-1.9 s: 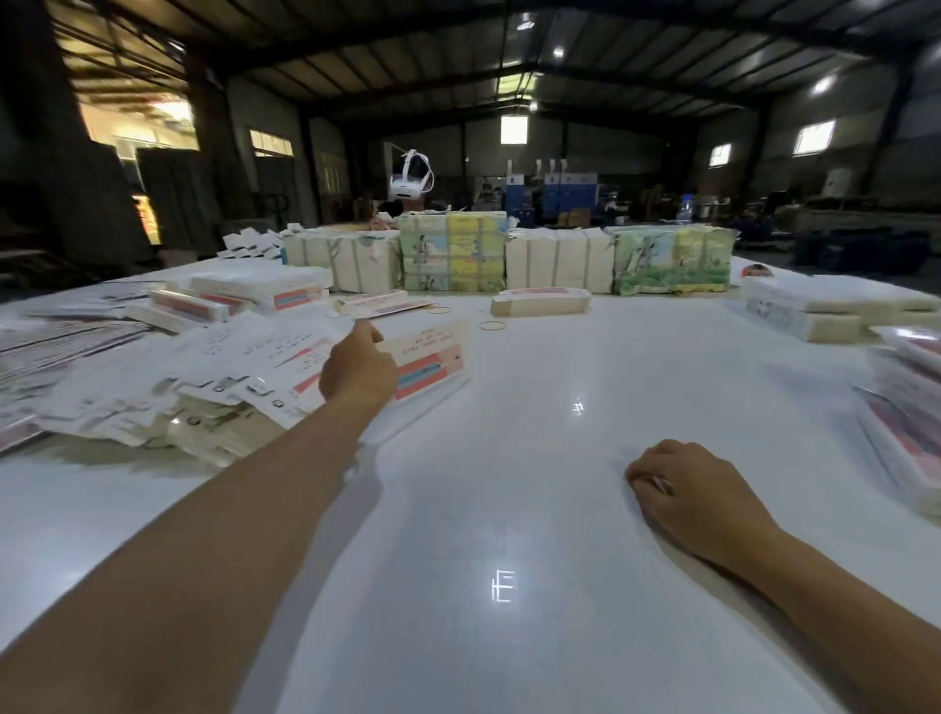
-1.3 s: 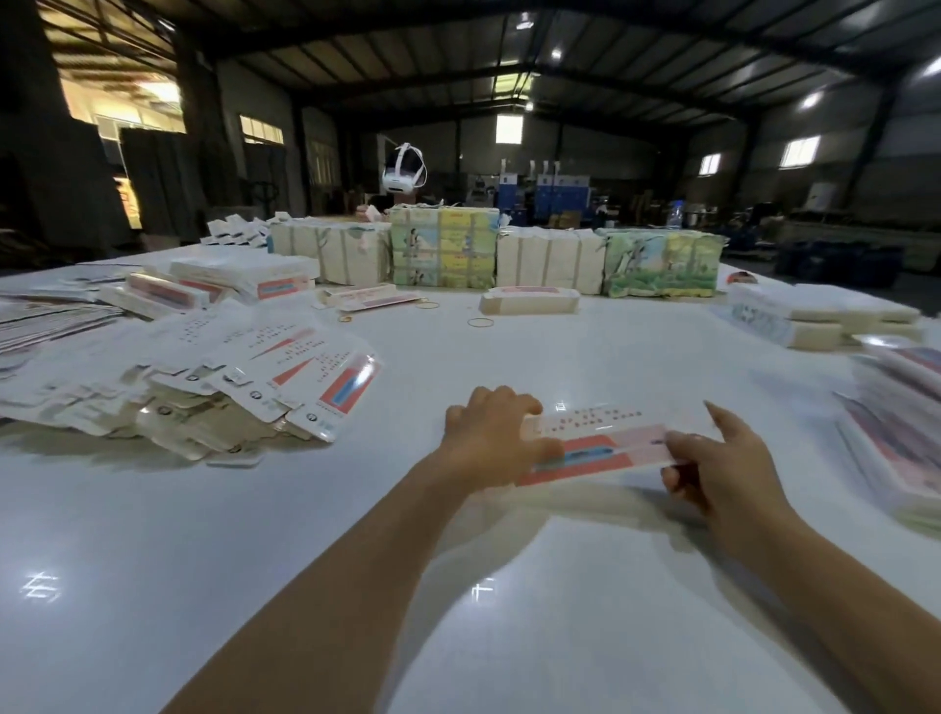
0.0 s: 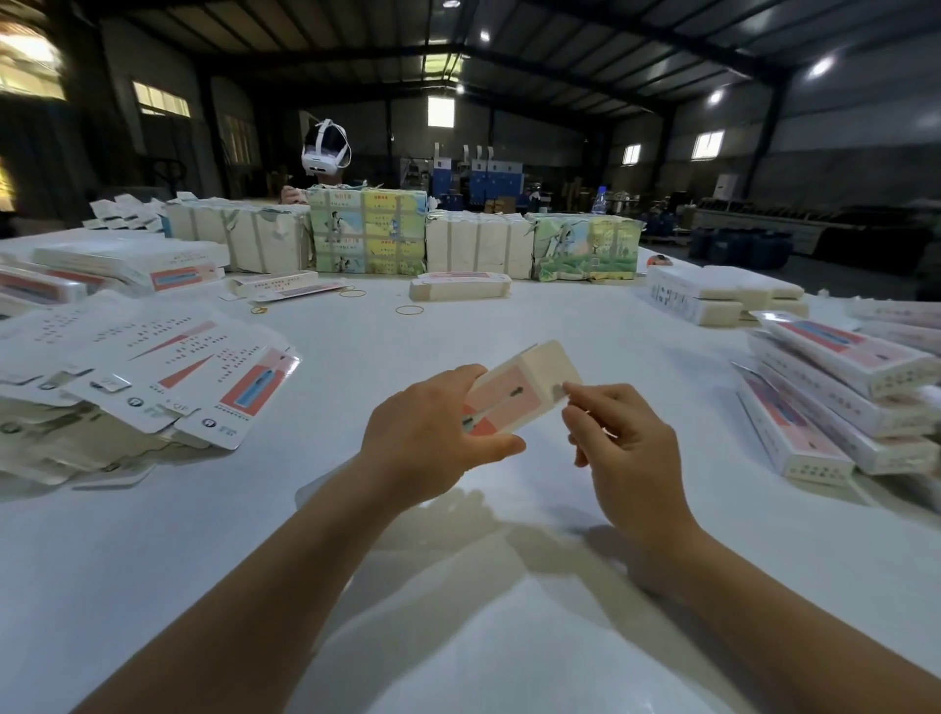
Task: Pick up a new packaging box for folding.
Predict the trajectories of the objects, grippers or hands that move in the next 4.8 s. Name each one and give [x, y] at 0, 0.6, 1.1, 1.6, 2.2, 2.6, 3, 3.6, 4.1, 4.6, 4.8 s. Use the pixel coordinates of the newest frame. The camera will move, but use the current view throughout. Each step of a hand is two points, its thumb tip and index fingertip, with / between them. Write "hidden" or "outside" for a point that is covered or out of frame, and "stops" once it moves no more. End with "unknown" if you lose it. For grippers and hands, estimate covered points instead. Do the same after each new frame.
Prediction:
white and pink toothbrush packaging box: [459, 423] [456, 454] [464, 450] [461, 476] [456, 460] [457, 465] [465, 468] [466, 470] [931, 254] [937, 329] [937, 329]
left hand: [522, 436]/[498, 382] [538, 461]/[510, 386] [539, 451]/[512, 391] [552, 454]/[522, 400] [553, 454]/[518, 373] [547, 484]/[512, 400] [549, 471]/[511, 412] [533, 480]/[528, 416] [497, 451]/[482, 419] [496, 449]/[493, 426] [459, 429]/[451, 407]
right hand: [572, 406]/[557, 383] [555, 425]/[541, 396] [551, 413]/[612, 339] [547, 426]/[538, 431] [559, 418]/[548, 391] [569, 431]/[545, 393] [565, 424]/[551, 377] [536, 478]/[514, 392] [915, 258]/[924, 246] [771, 303]/[751, 291] [560, 411]/[544, 411]

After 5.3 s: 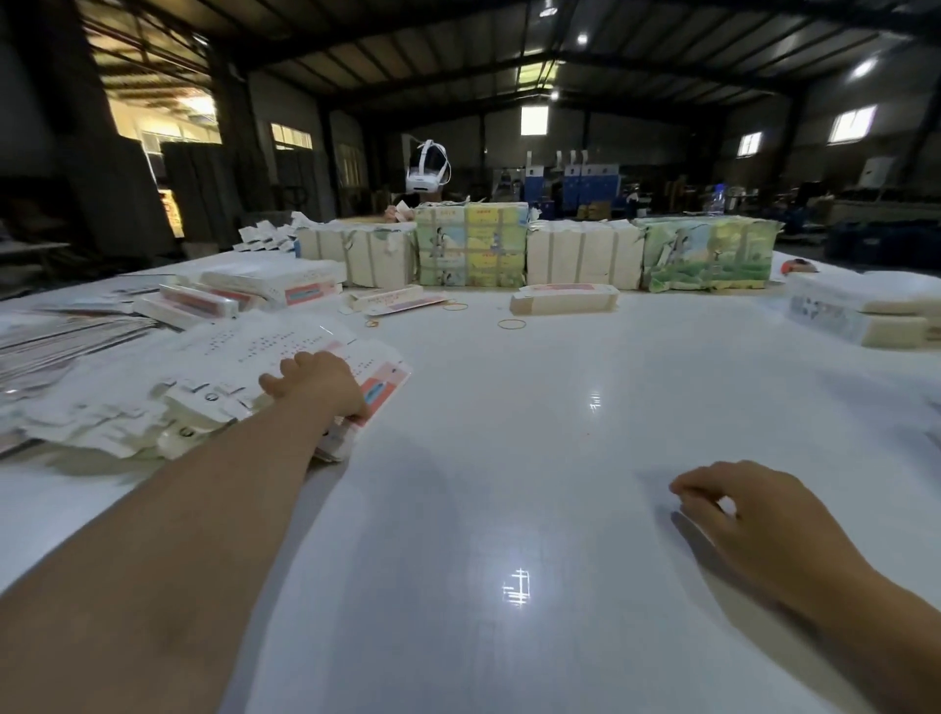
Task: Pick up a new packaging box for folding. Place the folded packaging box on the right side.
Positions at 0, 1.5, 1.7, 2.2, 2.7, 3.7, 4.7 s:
white and pink toothbrush packaging box: [357, 397] [596, 474] [585, 480] [595, 473] [590, 481] [629, 470] [598, 478]
left hand: [370, 417]/[320, 377] [676, 491]/[622, 394] [674, 489]/[616, 387] [671, 499]/[633, 421] [667, 495]/[633, 415] [668, 493]/[653, 408] [653, 496]/[630, 419]
right hand: [686, 494]/[668, 495] [711, 438]/[712, 388] [690, 457]/[675, 419] [690, 468]/[697, 428] [700, 459]/[685, 439] [700, 454]/[805, 349] [723, 440]/[708, 390]

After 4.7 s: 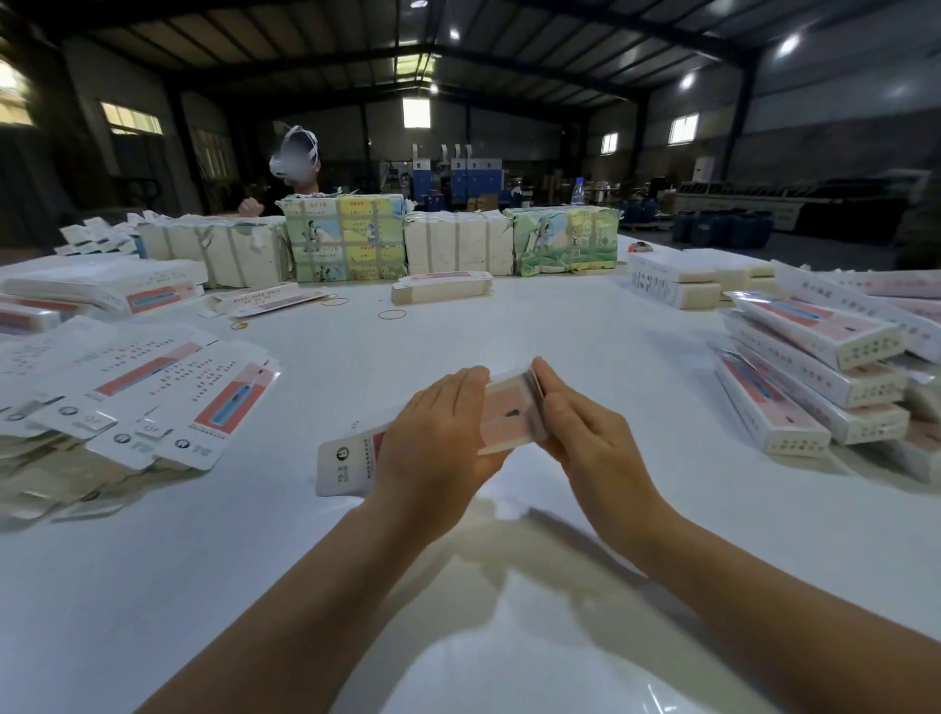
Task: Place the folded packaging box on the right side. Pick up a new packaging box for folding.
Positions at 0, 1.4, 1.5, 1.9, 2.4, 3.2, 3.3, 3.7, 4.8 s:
white and pink toothbrush packaging box: [434, 436] [443, 440] [443, 441] [438, 451] [438, 468] [412, 423] [419, 432] [667, 226] [869, 300]
left hand: [501, 449]/[475, 384] [522, 438]/[480, 384] [531, 408]/[479, 380] [515, 431]/[477, 387] [518, 441]/[492, 400] [476, 456]/[489, 408] [469, 464]/[483, 424] [474, 458]/[451, 418] [471, 446]/[481, 432]
right hand: [539, 389]/[528, 350] [557, 409]/[534, 359] [544, 412]/[528, 365] [540, 407]/[538, 365] [542, 405]/[539, 361] [502, 470]/[494, 373] [502, 474]/[493, 393] [697, 275]/[710, 243] [526, 451]/[522, 455]

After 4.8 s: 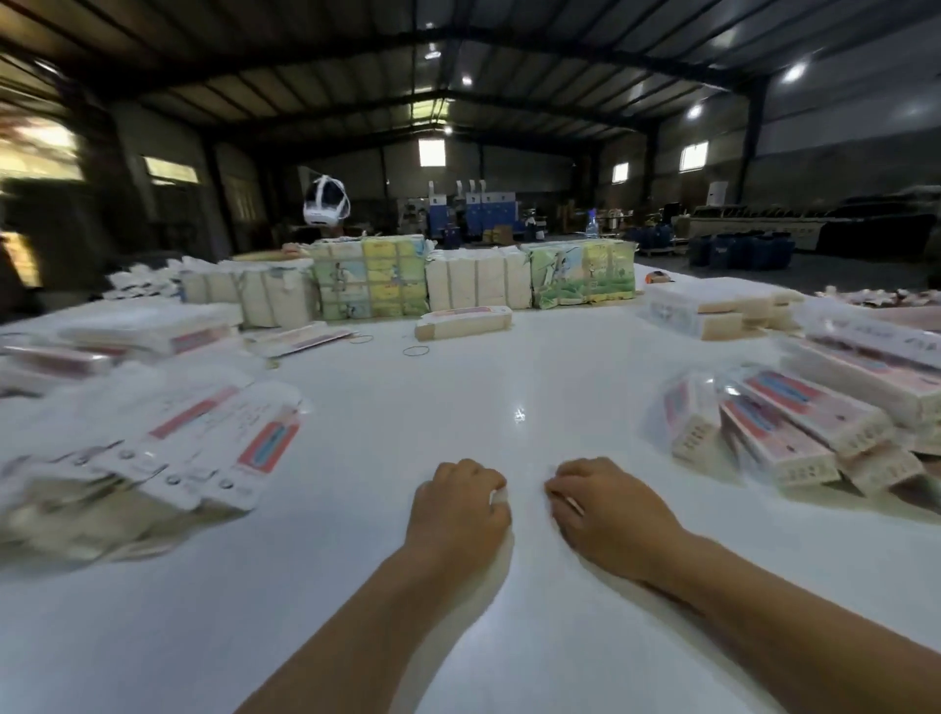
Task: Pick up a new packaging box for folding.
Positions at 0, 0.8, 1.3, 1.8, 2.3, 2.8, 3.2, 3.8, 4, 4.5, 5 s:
white and pink toothbrush packaging box: [253, 450] [243, 444] [330, 401] [503, 501] [461, 491] [460, 504] [460, 511] [464, 507] [463, 510] [465, 511] [463, 518]
left hand: [496, 486]/[505, 471] [269, 460]/[199, 423] [297, 387]/[314, 373] [497, 467]/[490, 446] [549, 497]/[490, 407] [547, 498]/[485, 417] [538, 504]/[492, 460] [549, 507]/[503, 452] [555, 512]/[506, 454] [554, 504]/[503, 452] [562, 505]/[511, 454]
right hand: [552, 491]/[547, 494] [549, 503]/[538, 491] [543, 491]/[530, 472] [585, 449]/[580, 456] [592, 422]/[595, 374] [546, 477]/[529, 446] [549, 475]/[559, 454] [561, 463]/[562, 408] [566, 467]/[550, 448] [558, 460]/[580, 399] [555, 476]/[555, 475]

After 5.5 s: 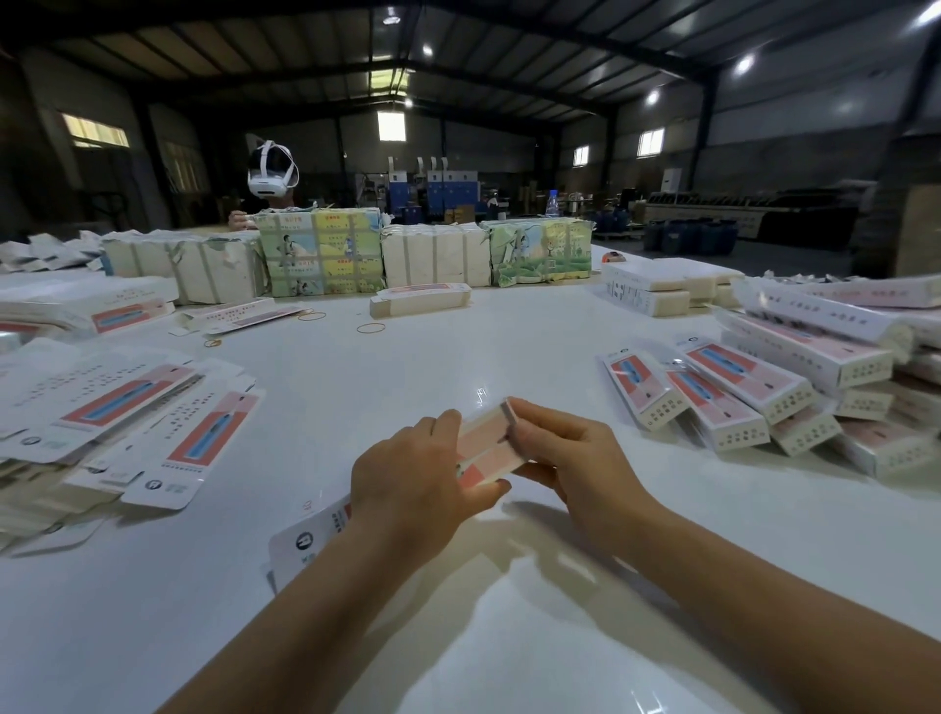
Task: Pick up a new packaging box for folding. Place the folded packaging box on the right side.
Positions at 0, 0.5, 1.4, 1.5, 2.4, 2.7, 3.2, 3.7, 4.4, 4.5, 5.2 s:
white and pink toothbrush packaging box: [409, 490] [410, 485] [403, 481] [392, 486] [766, 194] [883, 298] [839, 295] stops
white and pink toothbrush packaging box: [96, 405] [96, 405] [96, 405] [96, 405] [96, 405] [96, 405] [96, 405] [96, 405] [122, 388] [220, 360] [461, 443]
left hand: [511, 467]/[461, 412] [515, 478]/[466, 412] [502, 449]/[455, 405] [491, 456]/[450, 412] [457, 489]/[441, 472] [453, 489]/[446, 474] [455, 471]/[448, 449] [363, 416]/[354, 401] [131, 422]/[128, 398] [212, 387]/[215, 367] [511, 471]/[471, 375]
right hand: [514, 424]/[493, 403] [527, 421]/[506, 407] [494, 446]/[484, 388] [485, 463]/[477, 395] [804, 222]/[808, 216] [885, 294]/[906, 292] [513, 424]/[504, 423] [491, 466]/[474, 453] [486, 476]/[472, 464] [485, 453]/[474, 447] [530, 414]/[519, 406]

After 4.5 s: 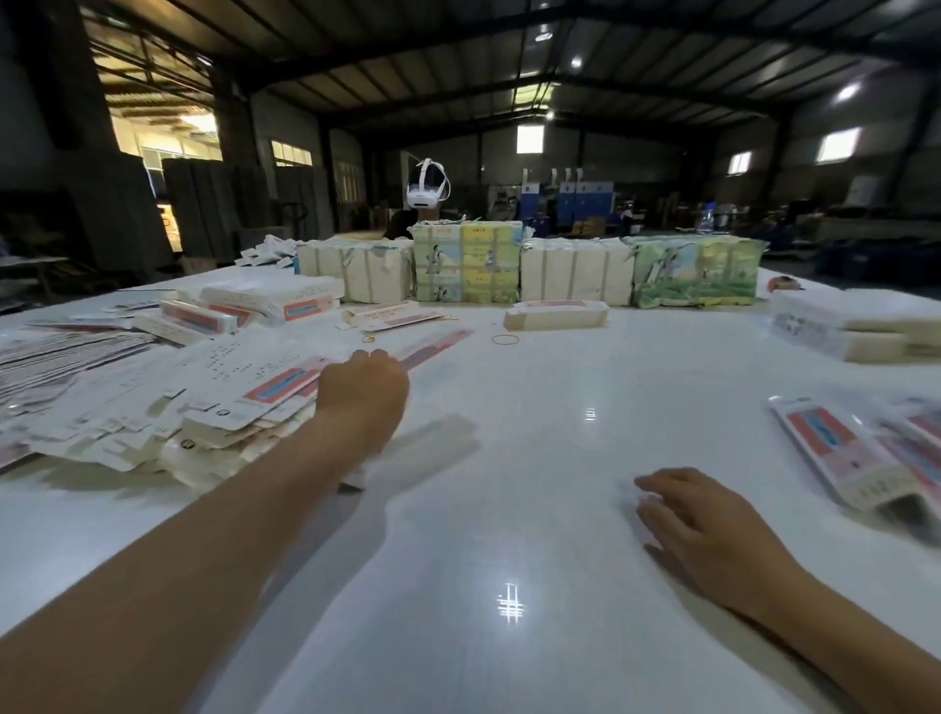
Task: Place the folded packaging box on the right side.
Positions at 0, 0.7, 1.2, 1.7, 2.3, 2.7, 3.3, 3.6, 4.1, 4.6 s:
white and pink toothbrush packaging box: [397, 364] [627, 487] [595, 486] [601, 492] [610, 507] [612, 513] [582, 484] [592, 503] [600, 517] [600, 513]
left hand: [384, 385]/[387, 367] [673, 525]/[634, 411] [643, 521]/[595, 412] [621, 531]/[604, 416] [634, 548]/[622, 434] [673, 534]/[639, 439] [641, 499]/[602, 426] [666, 527]/[626, 452] [682, 530]/[633, 463] [692, 525]/[644, 468]
right hand: [640, 498]/[624, 488] [703, 466]/[690, 454] [694, 468]/[685, 435] [689, 513]/[692, 481] [671, 538]/[659, 512] [695, 536]/[660, 501] [709, 474]/[704, 443] [696, 483]/[712, 420] [699, 480]/[670, 467] [708, 472]/[681, 460]

